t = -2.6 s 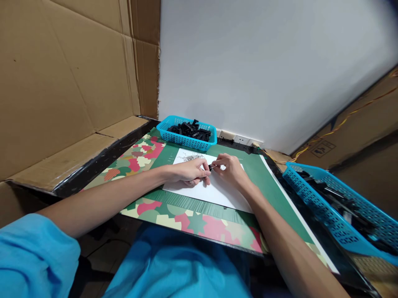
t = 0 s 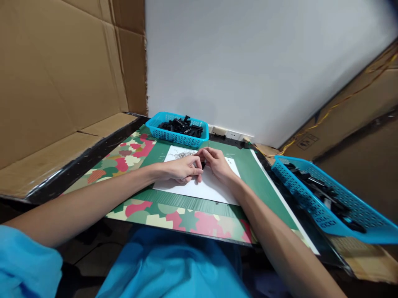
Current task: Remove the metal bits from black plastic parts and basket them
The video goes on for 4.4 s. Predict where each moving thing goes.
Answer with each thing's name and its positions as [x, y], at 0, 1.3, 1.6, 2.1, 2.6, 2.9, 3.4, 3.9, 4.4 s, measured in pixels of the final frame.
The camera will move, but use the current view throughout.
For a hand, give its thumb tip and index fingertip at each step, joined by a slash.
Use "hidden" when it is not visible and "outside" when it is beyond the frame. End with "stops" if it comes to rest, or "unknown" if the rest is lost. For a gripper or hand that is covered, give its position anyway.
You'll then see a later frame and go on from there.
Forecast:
black plastic part: [203, 165] [208, 161] [221, 171] [348, 209] hidden hidden hidden hidden hidden
left hand: [207, 171]/[201, 170] [210, 160]/[203, 161] [224, 164]/[208, 167] [356, 220]/[356, 216] [369, 232]/[349, 225] [364, 222]/[359, 220] [192, 123]/[189, 121] [189, 129]/[185, 126] [194, 126]/[185, 131]
right hand: [204, 149]/[199, 156] [219, 139]/[210, 143] [216, 143]/[209, 148] [211, 148]/[208, 152] [212, 149]/[211, 155] [207, 156]/[205, 160] [201, 157]/[198, 158] [205, 156]/[202, 155] [199, 158]/[199, 159]

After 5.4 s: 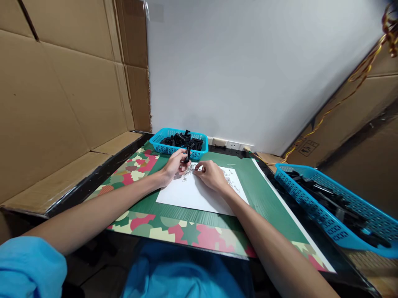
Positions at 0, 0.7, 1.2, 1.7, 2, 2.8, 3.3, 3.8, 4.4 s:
black plastic part: [188, 154] [185, 157] [186, 158] [185, 157] [186, 158] [194, 171] [196, 173] stops
left hand: [189, 155]/[189, 154] [199, 161]/[194, 163] [200, 160]/[196, 163] [199, 159]/[196, 162] [200, 162]/[196, 164] [200, 163]/[204, 175] [202, 166]/[204, 178] [202, 167]/[205, 177] [200, 167]/[198, 177]
right hand: [195, 171]/[197, 171] [199, 159]/[199, 162] [198, 160]/[198, 163] [200, 161]/[200, 164] [200, 161]/[200, 165] [208, 164]/[209, 167] [206, 166]/[207, 169] [206, 167]/[206, 171] [206, 170]/[205, 171]

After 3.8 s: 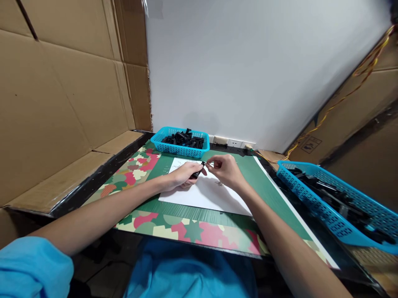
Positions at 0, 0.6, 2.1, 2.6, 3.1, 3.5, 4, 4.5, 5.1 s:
left hand: [204, 164]/[207, 175] [202, 165]/[200, 175] [204, 167]/[204, 174] [205, 179]/[205, 176] [204, 179]/[201, 181] [204, 180]/[201, 181] [204, 179]/[200, 182] [204, 179]/[203, 181] [202, 171]/[204, 167]
right hand: [208, 165]/[208, 168] [208, 168]/[207, 169] [206, 169]/[206, 168] [213, 168]/[209, 169] [207, 157]/[206, 160] [206, 157]/[207, 161] [207, 158]/[209, 162] [207, 159]/[209, 163] [220, 151]/[218, 152]

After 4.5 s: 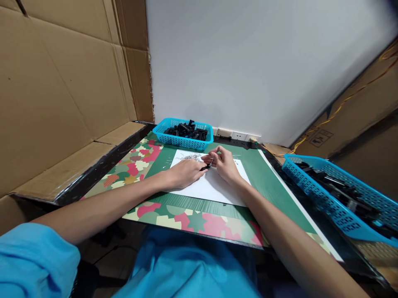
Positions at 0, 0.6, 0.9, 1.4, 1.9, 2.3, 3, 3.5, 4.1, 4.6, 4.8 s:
black plastic part: [206, 167] [203, 160] [198, 155] [198, 156] [196, 157] [198, 158] [199, 159] [201, 156] [206, 147] stops
left hand: [207, 170]/[206, 173] [206, 162]/[208, 159] [201, 156]/[205, 152] [201, 158]/[205, 154] [202, 156]/[208, 155] [205, 157]/[205, 160] [203, 159]/[203, 166] [206, 158]/[212, 149] [202, 154]/[204, 146] [201, 155]/[201, 151] [201, 155]/[201, 152]
right hand: [211, 151]/[213, 155] [225, 142]/[222, 144] [224, 156]/[223, 158] [219, 160]/[218, 162] [213, 148]/[215, 154] [206, 152]/[209, 157] [208, 158]/[207, 159] [211, 152]/[212, 155] stops

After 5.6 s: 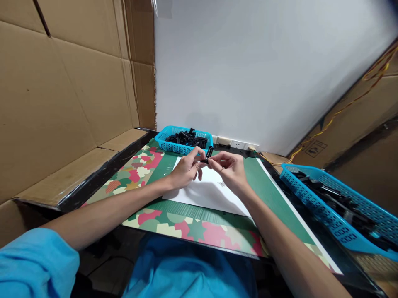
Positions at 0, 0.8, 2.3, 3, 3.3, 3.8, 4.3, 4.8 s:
black plastic part: [208, 156] [209, 160] [208, 164] [208, 165] [209, 165] [210, 163] stops
right hand: [208, 160]/[210, 163] [210, 163]/[211, 169] [212, 162]/[211, 167] [212, 164]/[213, 171] stops

